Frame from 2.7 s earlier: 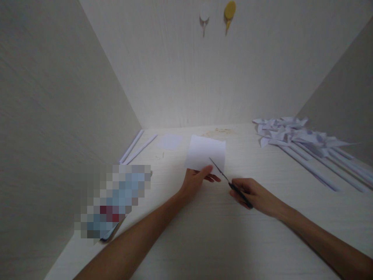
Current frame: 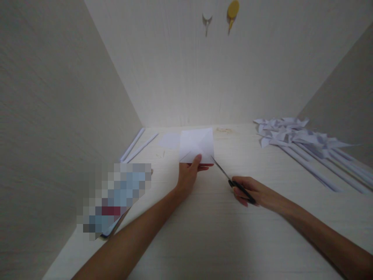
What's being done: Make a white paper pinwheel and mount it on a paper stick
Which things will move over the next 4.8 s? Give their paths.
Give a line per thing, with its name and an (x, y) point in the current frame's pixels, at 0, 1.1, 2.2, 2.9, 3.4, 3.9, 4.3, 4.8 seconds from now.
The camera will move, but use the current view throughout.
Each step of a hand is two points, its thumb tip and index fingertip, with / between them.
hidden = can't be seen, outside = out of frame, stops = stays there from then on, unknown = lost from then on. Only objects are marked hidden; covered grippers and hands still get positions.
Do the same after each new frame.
left hand: (202, 155)/(203, 156) (202, 155)/(204, 155) (203, 155)/(205, 156) (202, 156)/(205, 157) (203, 156)/(204, 157) (207, 159)/(207, 159) stops

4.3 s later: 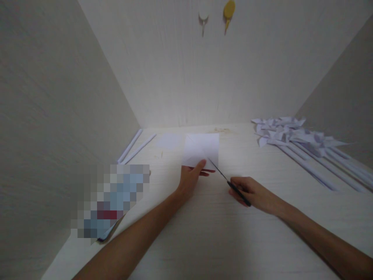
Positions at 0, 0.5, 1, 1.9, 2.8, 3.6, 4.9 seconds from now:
white paper square: (201, 151) (201, 151) (204, 153) (206, 155) (197, 150) (203, 154) (207, 157)
black-handled scissors: (228, 183) (228, 183) (228, 182) (228, 182) (228, 183) (236, 156) (235, 152)
left hand: (207, 159)/(207, 162) (207, 160)/(208, 161) (210, 163)/(211, 166) (211, 165)/(213, 169) (204, 161)/(204, 162) (202, 164)/(200, 156) (213, 168)/(209, 161)
right hand: (226, 192)/(240, 197) (226, 193)/(240, 197) (227, 193)/(239, 197) (226, 193)/(239, 196) (226, 193)/(239, 196) (237, 165)/(236, 163) (221, 159)/(226, 161)

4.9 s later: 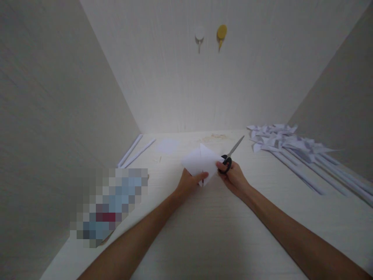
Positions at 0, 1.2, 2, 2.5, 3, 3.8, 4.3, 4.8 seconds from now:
white paper square: (202, 162) (195, 158) (196, 161) (188, 157) (176, 156) stops
black-handled scissors: (228, 157) (220, 168) (219, 166) (217, 164) (209, 176) (210, 179) stops
left hand: (208, 172)/(205, 166) (205, 168)/(201, 171) (206, 168)/(204, 173) (200, 164)/(199, 169) (188, 158)/(190, 162) stops
right hand: (215, 164)/(221, 166) (203, 180)/(209, 179) (205, 176)/(209, 179) (204, 174)/(209, 178) (205, 183)/(217, 190) (206, 185)/(221, 193) stops

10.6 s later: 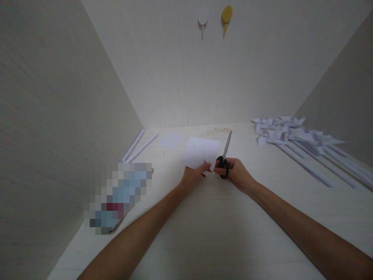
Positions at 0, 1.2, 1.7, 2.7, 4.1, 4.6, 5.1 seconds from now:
left hand: (210, 164)/(210, 168) (207, 160)/(206, 165) (210, 162)/(207, 162) (203, 155)/(201, 154) (206, 158)/(201, 160) (207, 159)/(203, 162) (209, 160)/(204, 163)
right hand: (213, 171)/(215, 168) (213, 167)/(212, 166) (216, 166)/(220, 162) (211, 165)/(213, 165) (210, 170)/(213, 169) stops

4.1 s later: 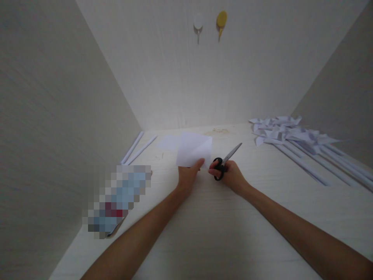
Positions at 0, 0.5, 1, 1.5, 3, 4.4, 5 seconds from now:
white paper square: (195, 150) (197, 150) (198, 151) (195, 151) (175, 150) (190, 150) (174, 150)
black-handled scissors: (223, 162) (223, 161) (223, 160) (223, 158) (211, 175) (217, 159) (211, 172)
left hand: (204, 160)/(199, 162) (206, 160)/(201, 163) (207, 161)/(202, 164) (206, 161)/(204, 166) (189, 153)/(191, 156) (202, 157)/(202, 159) (189, 152)/(189, 153)
right hand: (209, 171)/(211, 171) (208, 170)/(212, 169) (208, 169)/(213, 171) (209, 166)/(213, 168) (208, 180)/(223, 189) (212, 167)/(217, 175) (208, 177)/(222, 187)

